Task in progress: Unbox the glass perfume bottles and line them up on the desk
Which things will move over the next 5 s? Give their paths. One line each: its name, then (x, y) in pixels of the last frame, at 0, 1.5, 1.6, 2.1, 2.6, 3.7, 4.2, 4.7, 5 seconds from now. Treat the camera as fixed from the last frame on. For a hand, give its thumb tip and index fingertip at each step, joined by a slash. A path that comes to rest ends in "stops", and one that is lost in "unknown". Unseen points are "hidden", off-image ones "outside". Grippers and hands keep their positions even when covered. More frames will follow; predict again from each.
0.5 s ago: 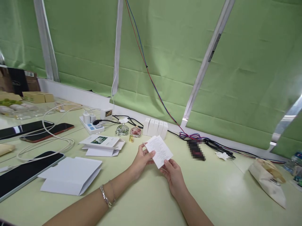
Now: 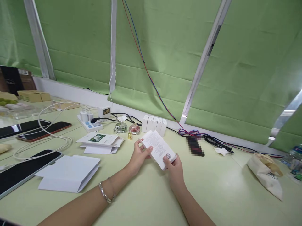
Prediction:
white perfume box with pink picture: (159, 149) (154, 148) (155, 148) (125, 148) (55, 187) (75, 165) stops
white perfume box with pink picture: (145, 123) (145, 123) (145, 123) (145, 123) (145, 123) (145, 123) (150, 114) (154, 108) (167, 139)
left hand: (153, 146)/(145, 140) (150, 146)/(151, 141) (146, 142)/(149, 139) (125, 141)/(123, 135) (58, 166)/(54, 149) (113, 138)/(113, 124) unknown
right hand: (164, 156)/(167, 157) (170, 161)/(161, 161) (171, 160)/(163, 162) (157, 173)/(148, 176) (150, 183)/(140, 189) (152, 179)/(145, 182) (158, 171)/(153, 171) (159, 166)/(156, 161) (160, 159)/(174, 146)

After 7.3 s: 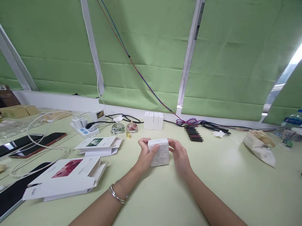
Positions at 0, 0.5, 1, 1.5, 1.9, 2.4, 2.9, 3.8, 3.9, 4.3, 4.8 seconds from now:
white perfume box with pink picture: (159, 153) (162, 150) (162, 153) (162, 153) (162, 154) (162, 154) (161, 152) (162, 152) (162, 153) (155, 164) (163, 154)
round pink glass perfume bottle: hidden hidden hidden hidden hidden hidden (163, 146) (160, 141) (160, 142) (149, 156) (145, 140)
left hand: (158, 144)/(147, 143) (161, 149)/(154, 143) unknown
right hand: (175, 142)/(167, 142) (170, 144)/(167, 134) (169, 146)/(162, 144) (169, 147)/(161, 146) (169, 149)/(167, 149) (169, 147)/(174, 147) (173, 150)/(171, 151) (155, 159)/(167, 141) (158, 161)/(166, 140) (161, 175)/(154, 151) (166, 161)/(167, 143)

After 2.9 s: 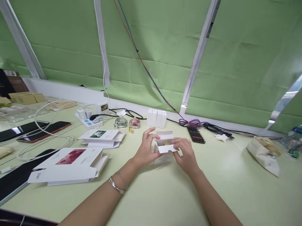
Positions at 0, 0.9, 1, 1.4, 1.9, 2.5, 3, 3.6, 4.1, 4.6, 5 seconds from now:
white perfume box with pink picture: (164, 149) (164, 150) (163, 150) (156, 160) (165, 152) (177, 139) (174, 149) stops
round pink glass perfume bottle: (166, 144) (163, 139) (162, 140) (150, 153) (148, 136) (160, 152) (163, 156) (158, 158) (150, 148) (152, 150) (153, 151)
yellow perfume cap: hidden hidden hidden hidden (140, 130) (159, 143) (163, 147) (164, 149) (159, 157) (159, 161) (159, 161)
left hand: (165, 151)/(160, 140) (157, 137)/(159, 143) (154, 134)/(158, 141) (154, 163)/(160, 159) (146, 130)/(146, 129) (161, 147)/(164, 145) (166, 158)/(166, 154) (162, 168)/(162, 166) (155, 152)/(154, 149) (158, 156)/(157, 153) (158, 157)/(158, 154)
right hand: (176, 149)/(174, 150) (156, 155)/(170, 139) (159, 158)/(168, 138) (161, 172)/(156, 148) (167, 159)/(169, 141) (169, 145)/(192, 135) (174, 146)/(191, 135) (161, 151)/(162, 155) (159, 160)/(157, 156) (157, 145)/(155, 140) (155, 145)/(156, 146)

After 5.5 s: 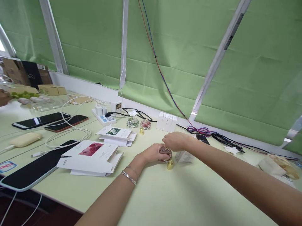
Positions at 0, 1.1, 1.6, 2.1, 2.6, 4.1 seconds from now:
round pink glass perfume bottle: (165, 153) (159, 149) (157, 146) (160, 149) (161, 149) (163, 132)
yellow perfume cap: (170, 165) (170, 165) (168, 159) (151, 130) (152, 132) (153, 132)
left hand: (170, 160)/(170, 157) (162, 154)/(161, 151) (159, 150)/(157, 148) (162, 153)/(159, 151) (162, 153)/(159, 151) (153, 146)/(153, 136)

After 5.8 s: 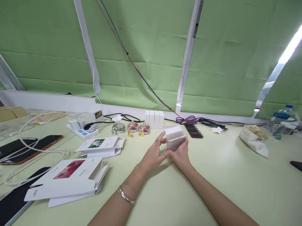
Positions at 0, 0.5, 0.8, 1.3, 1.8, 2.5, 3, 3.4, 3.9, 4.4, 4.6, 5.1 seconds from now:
white perfume box with pink picture: (175, 148) (178, 143) (187, 145) (187, 145) (187, 145) (177, 140) (177, 139) (178, 140) (164, 136) (142, 147) (141, 146) (139, 149)
white cardboard insert: hidden (151, 134) (163, 138) (168, 144) (155, 153) (135, 148) (132, 152) stops
left hand: (170, 152)/(165, 134) (141, 130)/(142, 130) (155, 135)/(155, 137) (156, 139)/(146, 130) (152, 148)/(153, 138) (153, 142)/(155, 139) (172, 153)/(168, 144) (174, 158)/(173, 146) (163, 139)/(158, 135) (153, 144)/(148, 137) (152, 147)/(147, 140) (152, 151)/(147, 144)

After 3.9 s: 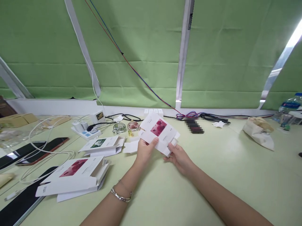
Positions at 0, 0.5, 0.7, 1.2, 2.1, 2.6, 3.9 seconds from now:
white perfume box with pink picture: (159, 133) (141, 145) (140, 144) (138, 147) (134, 148) (135, 143) (135, 143)
white perfume box with pink picture: (146, 112) (146, 112) (146, 112) (143, 117) (159, 142) (168, 156) (175, 155)
left hand: (159, 137)/(155, 132) (151, 142)/(147, 135) (151, 145)/(146, 138) (152, 148)/(147, 141) (149, 147)/(145, 140) (175, 158)/(168, 135) (160, 144)/(160, 144)
right hand: (170, 142)/(166, 141) (153, 139)/(154, 143) (156, 128)/(157, 129) (145, 121)/(144, 112) (168, 143)/(168, 127) (180, 160)/(177, 137) (184, 148)/(187, 154)

